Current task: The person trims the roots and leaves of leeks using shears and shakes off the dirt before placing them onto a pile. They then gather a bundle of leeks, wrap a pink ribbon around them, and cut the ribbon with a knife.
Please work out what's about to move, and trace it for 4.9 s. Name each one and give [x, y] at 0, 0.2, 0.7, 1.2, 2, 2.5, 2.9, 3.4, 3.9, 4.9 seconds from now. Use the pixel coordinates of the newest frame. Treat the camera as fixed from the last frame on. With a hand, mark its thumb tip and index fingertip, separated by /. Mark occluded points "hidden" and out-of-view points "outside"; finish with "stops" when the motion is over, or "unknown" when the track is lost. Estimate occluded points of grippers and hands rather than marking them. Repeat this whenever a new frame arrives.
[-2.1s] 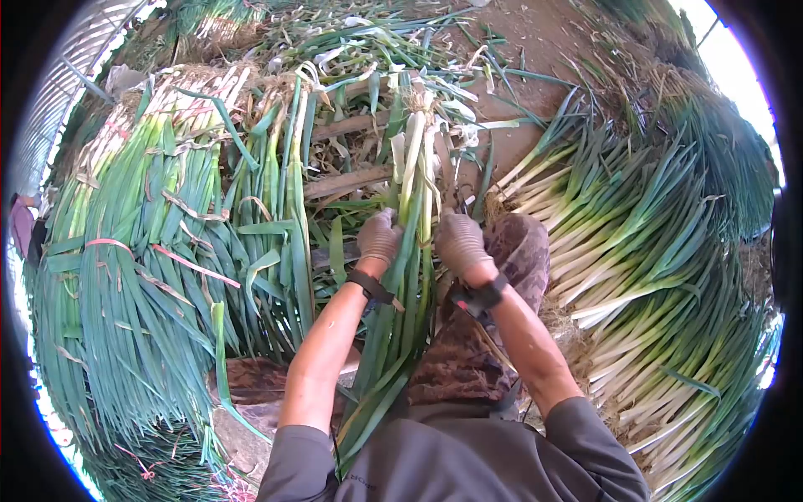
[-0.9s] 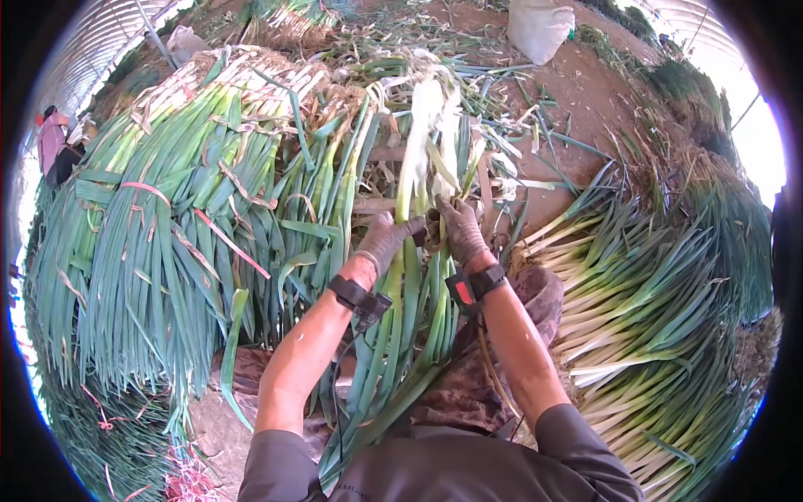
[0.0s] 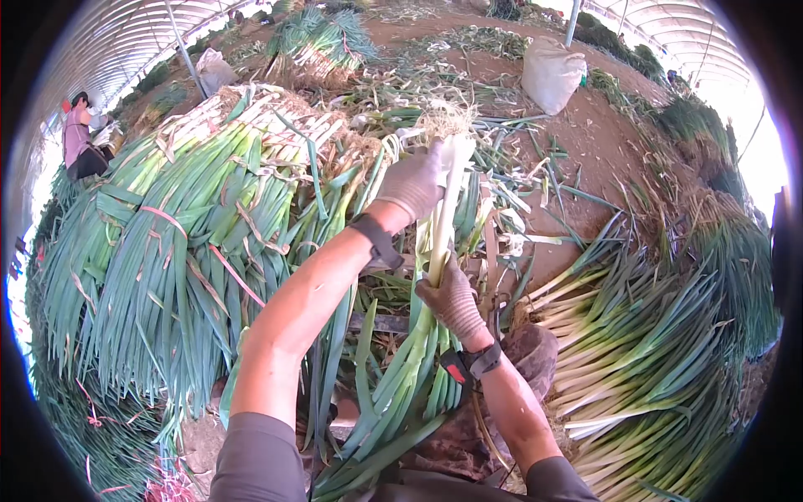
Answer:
pair of leeks: [433, 282] [429, 289] [446, 298] [442, 305] [453, 313] [472, 311] [469, 303] [458, 295] [449, 281] [732, 311]
peeled leek skin and leaves: hidden hidden [423, 207] [399, 210] [361, 200] [350, 308] [413, 64] hidden hidden hidden
left hand: [443, 184]/[430, 152] [423, 130]/[421, 123] [439, 188]/[435, 177] [403, 171]/[405, 171] [349, 134]/[343, 132] [329, 298]/[334, 288] [432, 103]/[414, 83] [411, 97]/[412, 106] [474, 254]/[460, 240] [512, 123]/[545, 71]
right hand: [424, 281]/[442, 254] [418, 289]/[436, 258] [436, 291]/[439, 281] [433, 294]/[431, 287] [443, 300]/[436, 283] [468, 294]/[467, 288] [459, 295]/[461, 286] [445, 294]/[446, 284] [434, 286]/[448, 270] [711, 348]/[727, 345]

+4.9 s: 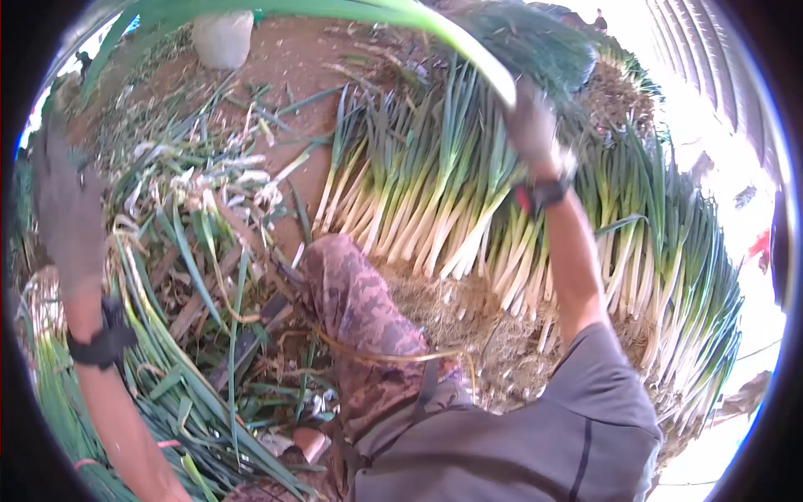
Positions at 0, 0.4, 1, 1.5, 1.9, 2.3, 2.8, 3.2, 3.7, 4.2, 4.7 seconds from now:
pair of leeks: [483, 60] [511, 226] [509, 214] hidden hidden hidden hidden hidden hidden hidden hidden
metal air peeling gun: [282, 270] [282, 270] [282, 270] [282, 270] [283, 279] [266, 264] [265, 227] [267, 223] [272, 217] [262, 221] [243, 408]
handful of leek scraps: hidden hidden hidden [195, 217] [195, 217] [195, 217] [195, 217] [185, 195] [223, 274] hidden hidden
left hand: [89, 166]/[67, 115] [219, 368]/[192, 344] [255, 349]/[227, 326] [217, 378]/[185, 372] [230, 358]/[193, 360] [207, 306]/[209, 303] [171, 217]/[155, 225] [210, 203]/[193, 201] [196, 259]/[203, 251] [176, 228]/[165, 228] [243, 403]/[242, 398]
right hand: [491, 105]/[509, 89] [487, 243]/[488, 253] [489, 229]/[498, 230] [432, 218]/[442, 201] [288, 314]/[284, 272] [286, 292]/[278, 263] [271, 252]/[272, 233] [278, 252]/[278, 231] [282, 248]/[281, 227] [281, 262]/[271, 236] [291, 419]/[253, 388]

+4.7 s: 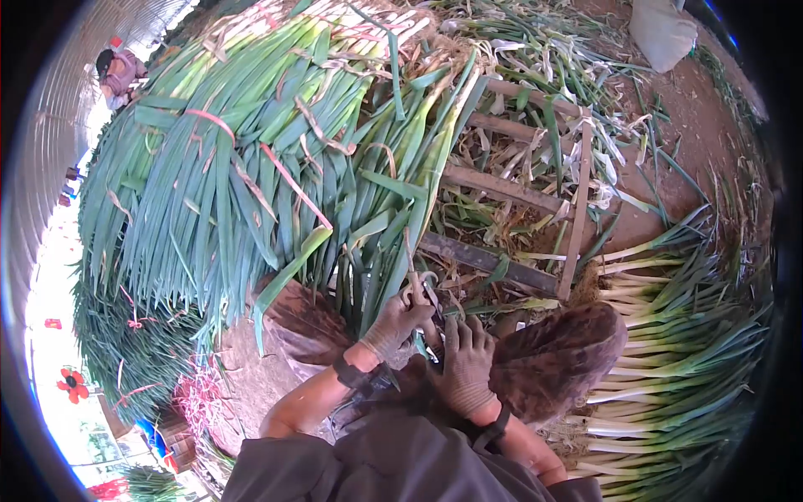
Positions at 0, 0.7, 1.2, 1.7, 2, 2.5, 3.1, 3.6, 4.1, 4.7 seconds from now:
metal air peeling gun: [420, 299] [453, 267] [466, 292] [466, 278] [464, 282] [471, 248] [488, 192] [504, 149] [491, 224] [512, 203]
single leek: [424, 182] [424, 168] [449, 219] [453, 208] [458, 206] [461, 202] [463, 200] [467, 194] [462, 200] [475, 209]
left hand: [435, 309]/[437, 302] [426, 209]/[413, 189] [447, 251]/[445, 236] [448, 231]/[438, 210] [452, 225]/[440, 210] [453, 222]/[440, 211] [455, 222]/[442, 207] [455, 223]/[444, 209] [455, 217]/[441, 204] [469, 230]/[459, 218]
right hand: [436, 359]/[457, 313] [434, 316]/[454, 293] [449, 340]/[477, 306] [455, 321]/[477, 286] [456, 324]/[477, 291] [462, 277]/[482, 251] [481, 221]/[498, 197] [497, 165]/[511, 152] [485, 261]/[499, 232] [506, 237]/[518, 213]

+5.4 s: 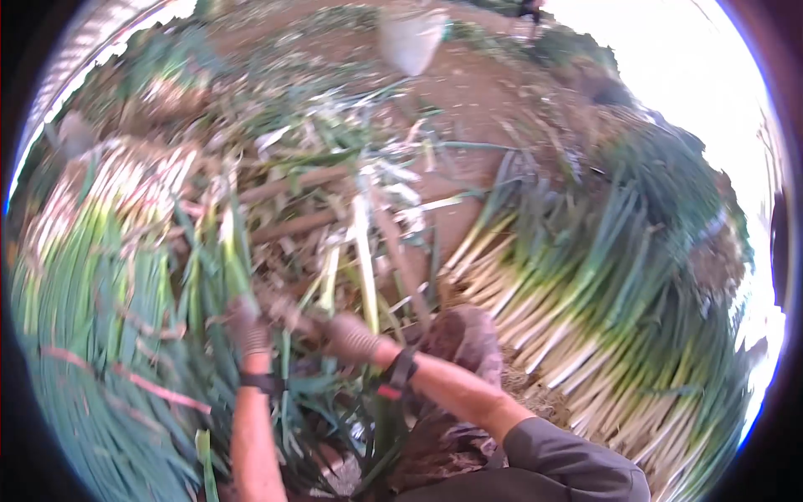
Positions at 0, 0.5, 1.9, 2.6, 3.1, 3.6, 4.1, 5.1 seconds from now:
metal air peeling gun: [291, 316] [324, 314] [333, 328] [323, 264] [364, 389] [344, 337] [325, 261] [309, 350]
single thick leek: [236, 279] [256, 287] [318, 342] [313, 337] [314, 343] [311, 344] [309, 333] [280, 337]
single leafy leek: hidden hidden [196, 314] [196, 314] [196, 314] [196, 314] [196, 314] [229, 345]
left hand: [273, 307]/[256, 305] [273, 318]/[252, 302] [326, 363]/[307, 364] [325, 362]/[307, 363] [331, 353]/[308, 355] [330, 354]/[309, 353] [333, 352]/[309, 349] [281, 359]/[270, 337]
right hand: [326, 346]/[319, 323] [344, 356]/[337, 319] [345, 358]/[344, 322] [338, 294]/[339, 275] [387, 419]/[378, 385] [361, 369]/[360, 331] [339, 288]/[341, 269] [333, 393]/[321, 351]

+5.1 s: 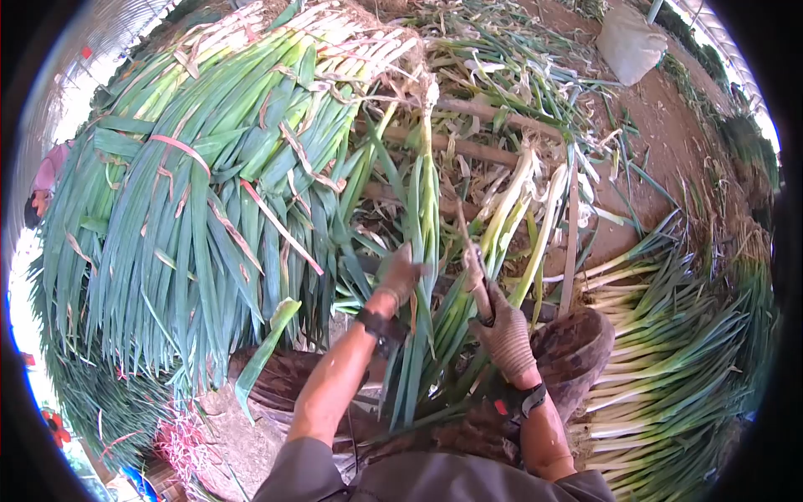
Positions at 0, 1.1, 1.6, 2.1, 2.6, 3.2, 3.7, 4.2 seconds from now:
metal air peeling gun: [476, 274] [443, 255] [435, 203] [443, 182] [461, 304] [451, 287] [455, 292] [435, 335]
single leafy leek: [427, 226] [410, 264] [410, 246] [415, 236] [430, 271] [456, 278] stops
single thin leek: [358, 169] [358, 169] [358, 169] [358, 169] [358, 169] [364, 162] [407, 249] [404, 289]
left hand: [433, 266]/[429, 240] [417, 318]/[417, 295] [411, 315]/[414, 303] [411, 317]/[414, 300] [432, 325]/[432, 309] [366, 187]/[361, 172] [415, 291]/[399, 258] [412, 334]/[397, 304]
right hand: [472, 325]/[485, 281] [451, 290]/[460, 255] [444, 237]/[452, 205] [448, 206]/[456, 187] [481, 341]/[483, 300] [462, 332]/[468, 288] [460, 341]/[469, 297] [450, 375]/[458, 335]

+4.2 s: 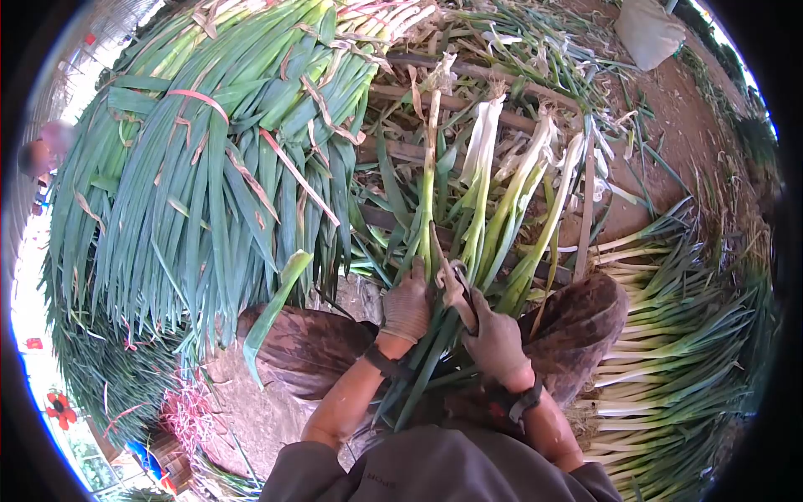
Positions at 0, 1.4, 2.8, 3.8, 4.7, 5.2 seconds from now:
metal air peeling gun: [453, 289] [440, 174] [458, 256] [552, 227] [559, 255] [552, 252]
single thick leek: [496, 238] [496, 238] [496, 238] [496, 238] [496, 238] [550, 227]
single leafy leek: [474, 245] [474, 245] [474, 245] [474, 245] [472, 203] [507, 217]
single thin leek: [424, 238] [414, 229] [417, 242] [426, 218] [466, 198] [510, 215]
left hand: [428, 290]/[414, 258] [415, 290]/[405, 258] [412, 299]/[409, 264] [426, 229]/[415, 209] [477, 198]/[474, 185] [513, 233]/[511, 221]
right hand: [467, 331]/[476, 290] [451, 205]/[456, 182] [475, 292]/[476, 256] [539, 267]/[552, 240] [548, 293]/[562, 262] [546, 294]/[561, 264]

